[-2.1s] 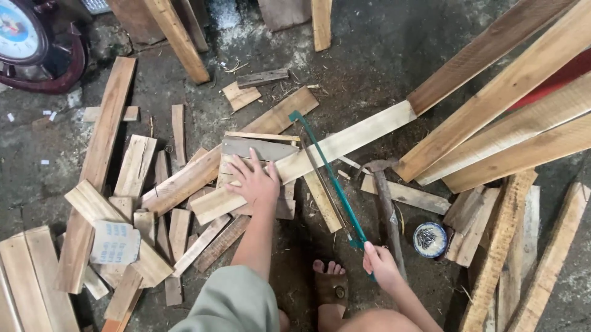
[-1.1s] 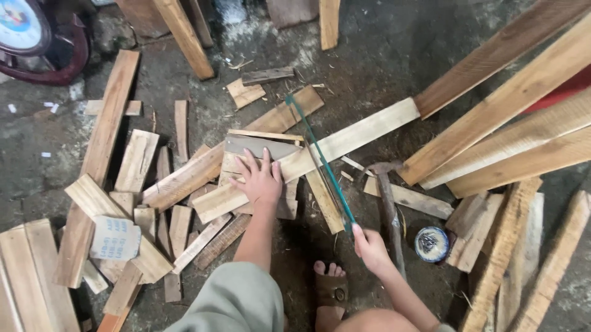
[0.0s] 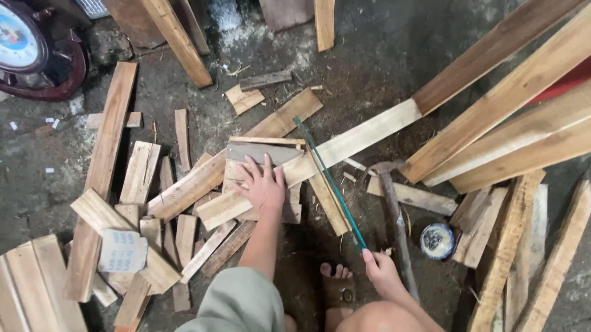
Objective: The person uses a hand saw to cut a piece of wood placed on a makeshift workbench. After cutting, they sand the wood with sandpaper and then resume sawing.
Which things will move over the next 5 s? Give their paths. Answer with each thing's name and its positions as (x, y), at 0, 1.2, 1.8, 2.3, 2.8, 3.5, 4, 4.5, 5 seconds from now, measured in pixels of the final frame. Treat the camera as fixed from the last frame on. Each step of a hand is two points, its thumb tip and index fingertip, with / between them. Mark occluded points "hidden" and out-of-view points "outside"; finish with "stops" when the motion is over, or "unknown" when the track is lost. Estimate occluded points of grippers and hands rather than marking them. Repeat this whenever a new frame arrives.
green hacksaw: (335, 194) (322, 163) (319, 159) (327, 192) (330, 187) (325, 175) (326, 180) (333, 196) (324, 180)
right hand: (367, 253)/(367, 271) (348, 212)/(351, 239) (347, 214)/(347, 234) (354, 253)/(355, 272) (364, 244)/(367, 267) (354, 228)/(358, 256) (358, 236)/(363, 260) (365, 256)/(368, 279) (359, 233)/(366, 262)

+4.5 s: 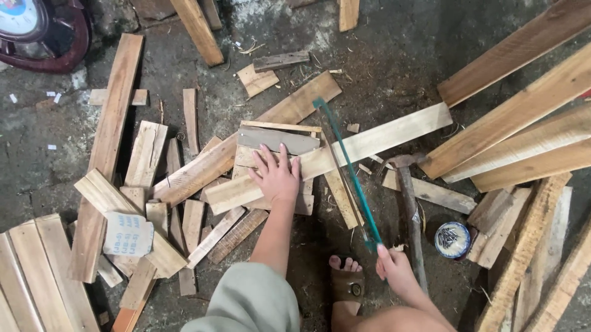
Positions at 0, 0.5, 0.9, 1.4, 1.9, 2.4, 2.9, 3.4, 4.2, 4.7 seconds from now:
green hacksaw: (351, 184) (342, 167) (341, 160) (343, 163) (343, 163) (344, 164) (352, 179) (347, 176) (333, 141) (337, 147)
right hand: (382, 248)/(383, 270) (377, 224)/(383, 253) (385, 216)/(377, 236) (382, 217)/(370, 210) (388, 211)/(373, 231) (382, 215)/(370, 233) (397, 228)/(386, 250) (391, 226)/(382, 249) (366, 190)/(358, 212) (368, 201)/(355, 220)

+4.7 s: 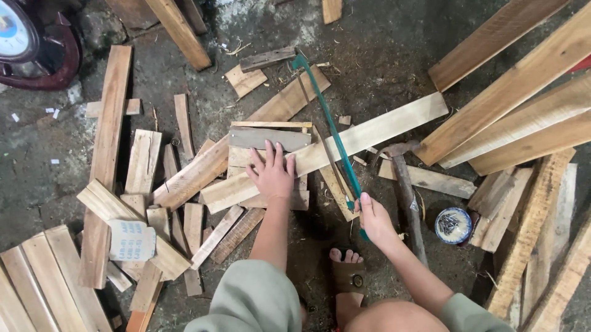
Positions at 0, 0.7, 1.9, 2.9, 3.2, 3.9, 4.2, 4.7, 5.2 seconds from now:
green hacksaw: (332, 141) (332, 141) (342, 152) (346, 182) (346, 161) (339, 145) (350, 181) (343, 171) (348, 175)
left hand: (294, 155)/(279, 143) (310, 169)/(296, 145) (313, 169)/(294, 146) stops
right hand: (367, 193)/(356, 213) (362, 202)/(354, 217) (377, 196)/(369, 220) (374, 239)/(369, 252) (377, 207)/(371, 234) (374, 186)/(368, 214) (386, 238)/(380, 258) (378, 229)/(374, 252) (382, 234)/(376, 257)

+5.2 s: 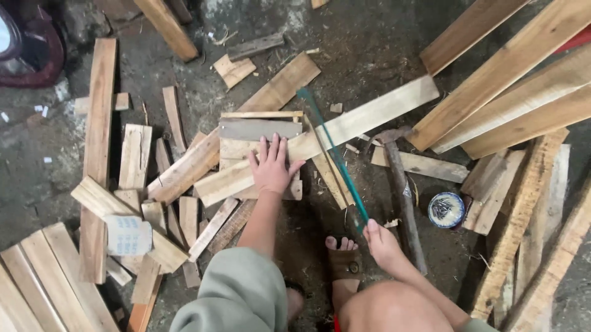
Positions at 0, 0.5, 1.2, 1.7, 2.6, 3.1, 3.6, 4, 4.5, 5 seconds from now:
green hacksaw: (338, 166) (338, 180) (323, 124) (320, 123) (319, 124) (318, 124) (329, 144) (331, 151) stops
right hand: (373, 222)/(368, 246) (372, 231)/(368, 249) (357, 178)/(351, 198) (352, 179)/(347, 200) (351, 180)/(345, 202) (349, 179)/(345, 200) (365, 192)/(363, 220) (365, 209)/(359, 231) (365, 208)/(361, 230) (372, 205)/(371, 230)

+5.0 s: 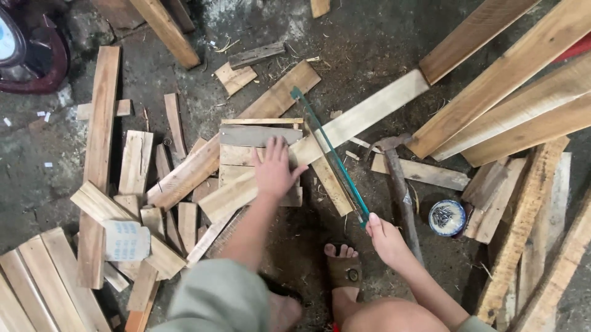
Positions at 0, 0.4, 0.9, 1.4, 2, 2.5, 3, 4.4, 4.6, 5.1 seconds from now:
green hacksaw: (334, 162) (336, 163) (328, 151) (337, 161) (321, 133) (328, 152) (320, 138) (322, 146) (331, 152) (331, 156)
long pale wooden plank: (315, 145) (320, 141) (324, 142) (318, 135) (319, 132) (313, 141) (311, 143) (321, 137) (320, 134) (316, 139)
left hand: (307, 167)/(286, 146) (290, 154)/(275, 131) (292, 152)/(277, 132) (294, 153)/(274, 131) (303, 169)/(303, 145) stops
right hand: (375, 214)/(373, 240) (380, 215)/(379, 241) (364, 205)/(357, 214) (382, 209)/(381, 235) (362, 182)/(356, 197) (371, 203)/(368, 224) (361, 193)/(353, 211) (361, 193)/(356, 207) (377, 201)/(375, 226) (375, 208)/(369, 227)

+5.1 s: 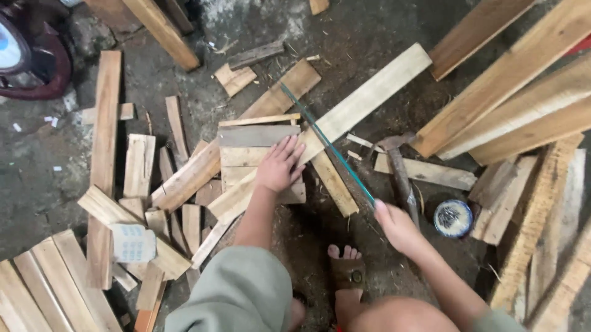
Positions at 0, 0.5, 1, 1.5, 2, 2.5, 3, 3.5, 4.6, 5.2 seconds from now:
green hacksaw: (334, 152) (315, 129) (305, 126) (321, 136) (322, 140) (326, 125) (336, 142) (342, 154) (327, 118) (330, 130)
long pale wooden plank: (319, 135) (320, 135) (318, 130) (317, 129) (322, 139) (323, 138) (323, 138) (321, 133) (322, 140) (320, 149)
right hand: (380, 204)/(374, 223) (357, 179)/(349, 190) (347, 170)/(344, 182) (366, 181)/(363, 197) (364, 187)/(358, 198) (362, 171)/(360, 198) (373, 193)/(368, 217) (384, 203)/(382, 230) (354, 156)/(351, 184) (362, 181)/(355, 208)

